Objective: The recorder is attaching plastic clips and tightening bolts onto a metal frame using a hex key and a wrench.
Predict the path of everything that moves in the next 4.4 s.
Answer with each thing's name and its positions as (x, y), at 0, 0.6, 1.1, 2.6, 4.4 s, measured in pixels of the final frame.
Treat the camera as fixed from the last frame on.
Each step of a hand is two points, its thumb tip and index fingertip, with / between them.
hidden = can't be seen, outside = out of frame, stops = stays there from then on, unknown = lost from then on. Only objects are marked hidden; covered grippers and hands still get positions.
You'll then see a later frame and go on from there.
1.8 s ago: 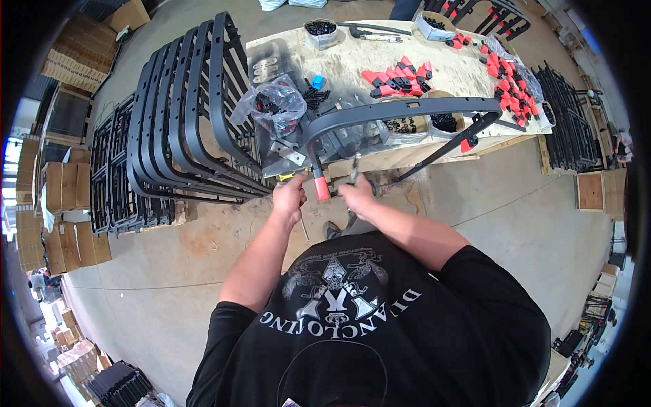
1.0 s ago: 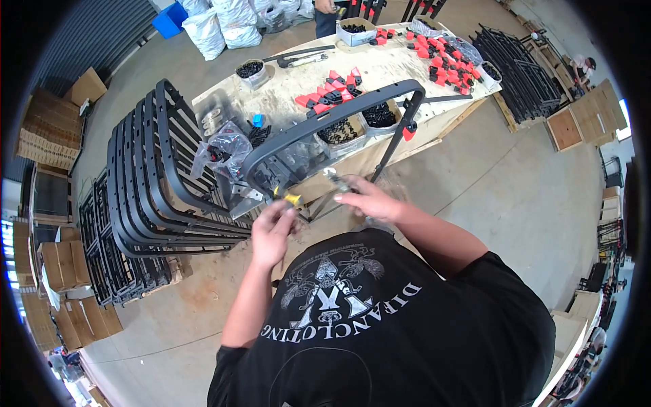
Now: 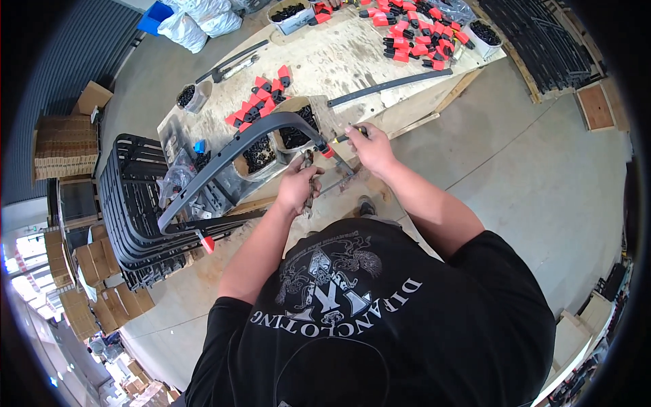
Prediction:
silver wrench: (308, 181) (318, 180) (323, 176) (332, 169) (333, 168)
left hand: (314, 168)/(311, 158) (322, 161)/(324, 155) (324, 165)/(329, 161) (335, 173)/(332, 175) (340, 175)/(327, 177)
right hand: (347, 131)/(348, 135) (342, 121)/(341, 131) (341, 126)/(343, 134) (334, 137)/(350, 137) (334, 137)/(352, 133)

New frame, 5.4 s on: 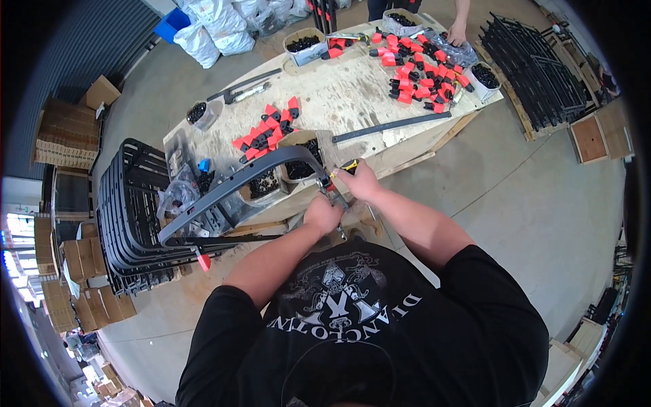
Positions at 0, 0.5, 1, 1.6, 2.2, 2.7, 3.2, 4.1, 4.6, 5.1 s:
black U-shaped metal frame with red brackets: (236, 182) (236, 182) (236, 182) (236, 182) (236, 182) (236, 182) (236, 182) (245, 189) (238, 196) (240, 200)
yellow and black T-handle hex key: (349, 168) (351, 168) (350, 168) (366, 160) (307, 222) (242, 210) (227, 190) stops
silver wrench: (336, 208) (335, 204) (331, 209) (268, 216) (233, 214) (224, 190) stops
left hand: (337, 204)/(327, 204) (337, 201)/(328, 202) (337, 203)/(329, 204) (275, 215)/(279, 217) (238, 206)/(239, 203) (232, 289)/(240, 286) (215, 267)/(216, 264) (214, 247)/(212, 249) (215, 246)/(214, 248) (215, 242)/(208, 242)
right hand: (336, 172)/(354, 167) (349, 204)/(360, 199) (352, 207)/(365, 205) (349, 168)/(370, 152) (300, 234)/(302, 220) (231, 210)/(231, 211) (295, 224)/(304, 217) (332, 186)/(333, 181) (328, 175)/(334, 187) (330, 187)/(340, 191)

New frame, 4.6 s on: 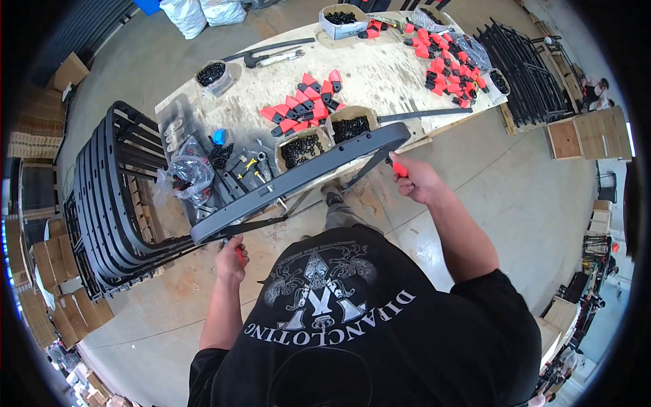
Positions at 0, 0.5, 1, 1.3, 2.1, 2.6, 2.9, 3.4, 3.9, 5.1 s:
black U-shaped metal frame with red brackets: (307, 173) (297, 178) (302, 177) (307, 179) (290, 176) stops
small red and black plastic latch: hidden hidden hidden hidden hidden hidden hidden hidden (159, 210) (259, 194)
left hand: (241, 237)/(239, 240) (237, 232)/(227, 232) (250, 235)/(244, 231) (250, 233)/(243, 230) (246, 240)/(235, 235) (184, 206)/(182, 197) (191, 189)/(190, 184) (186, 180)/(181, 178) (169, 212)/(158, 199) (264, 199)/(260, 190)
right hand: (393, 155)/(398, 168) (388, 168)/(398, 172) (391, 174)/(401, 173) (385, 166)/(398, 155) (257, 76)/(261, 62) (239, 129)/(240, 122) (243, 138)/(245, 132) (240, 140)/(242, 129) (248, 135)/(249, 130) (246, 139)/(249, 129)

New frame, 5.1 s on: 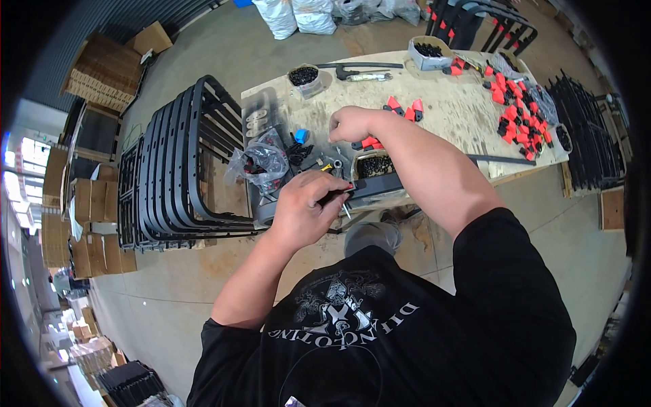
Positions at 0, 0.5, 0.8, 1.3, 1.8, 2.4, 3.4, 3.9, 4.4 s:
left hand: (343, 197)/(342, 188) (338, 198)/(340, 187) (337, 200)/(342, 187) (337, 201)/(330, 167) (385, 202)/(381, 176) (392, 206)/(381, 174) (334, 201)/(330, 183) (337, 196)/(336, 185) (336, 195)/(336, 185)
right hand: (331, 143)/(335, 135) (328, 144)/(335, 136) (328, 144)/(335, 137) (326, 142)/(330, 134) (325, 121)/(328, 116) (322, 124)/(324, 117) (326, 93)/(331, 95) (355, 98)/(357, 92) (358, 93)/(361, 87)

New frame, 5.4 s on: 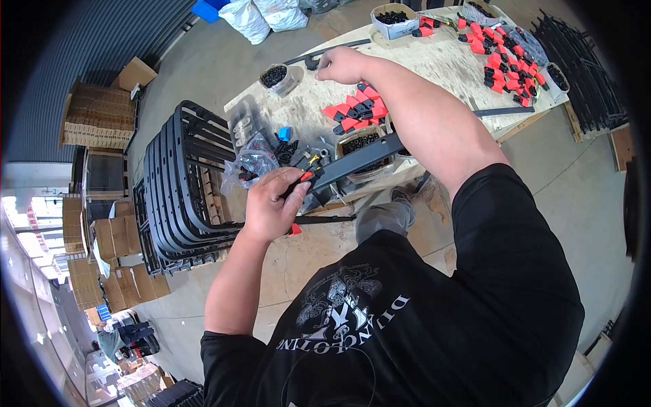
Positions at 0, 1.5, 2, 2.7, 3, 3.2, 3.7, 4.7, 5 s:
left hand: (306, 187)/(303, 176) (381, 173)/(367, 124) (381, 169)/(357, 142) (351, 126)/(365, 143) (381, 169)/(365, 148) (385, 175)/(362, 147) (309, 150)/(311, 148) (311, 173)/(314, 175) (312, 178)/(315, 172)
right hand: (319, 79)/(323, 71) (322, 84)/(327, 78) (317, 90)/(323, 83) (322, 87)/(327, 80) (321, 91)/(327, 84) (317, 93)/(323, 84) (324, 89)/(329, 82) (324, 92)/(329, 85) (327, 91)/(332, 87)

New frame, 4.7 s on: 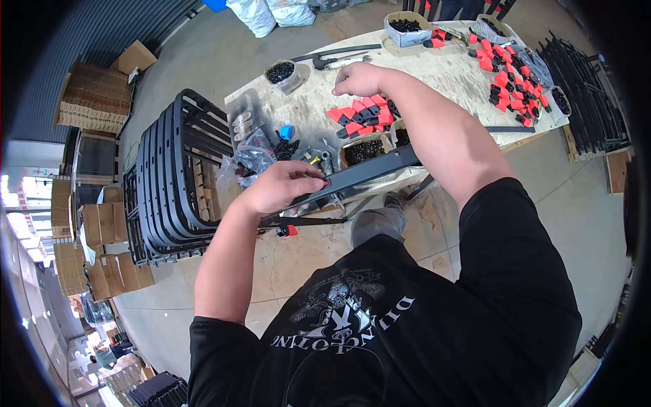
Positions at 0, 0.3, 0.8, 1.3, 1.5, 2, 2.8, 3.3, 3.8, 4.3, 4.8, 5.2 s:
black U-shaped metal frame with red brackets: (341, 180) (341, 180) (335, 174) (342, 198) (363, 190) (432, 194) (531, 154) (541, 108) (531, 103) stops
small red and black plastic latch: (324, 183) (326, 183) (414, 135) (414, 135) (414, 135) (414, 135) (414, 135) (414, 135) (414, 135) hidden hidden hidden
left hand: (320, 179)/(321, 180) (320, 184)/(322, 177) (268, 188)/(269, 190) (284, 203)/(278, 205) (289, 198)/(283, 199) (355, 206)/(344, 216) (530, 161)/(526, 183) (539, 117)/(535, 131) (510, 95)/(503, 99) (352, 313)/(354, 313) (255, 261)/(260, 263) (153, 245)/(148, 243)
right hand: (336, 95)/(340, 88) (339, 94)/(343, 90) (343, 90)/(351, 84) (365, 133)/(366, 131) (393, 111)/(393, 108) (515, 125)/(506, 114) (614, 136)/(608, 142) (557, 241)/(553, 248) (523, 262)/(521, 269) (509, 228)/(510, 229) (450, 199)/(452, 202) (443, 204)/(445, 207)

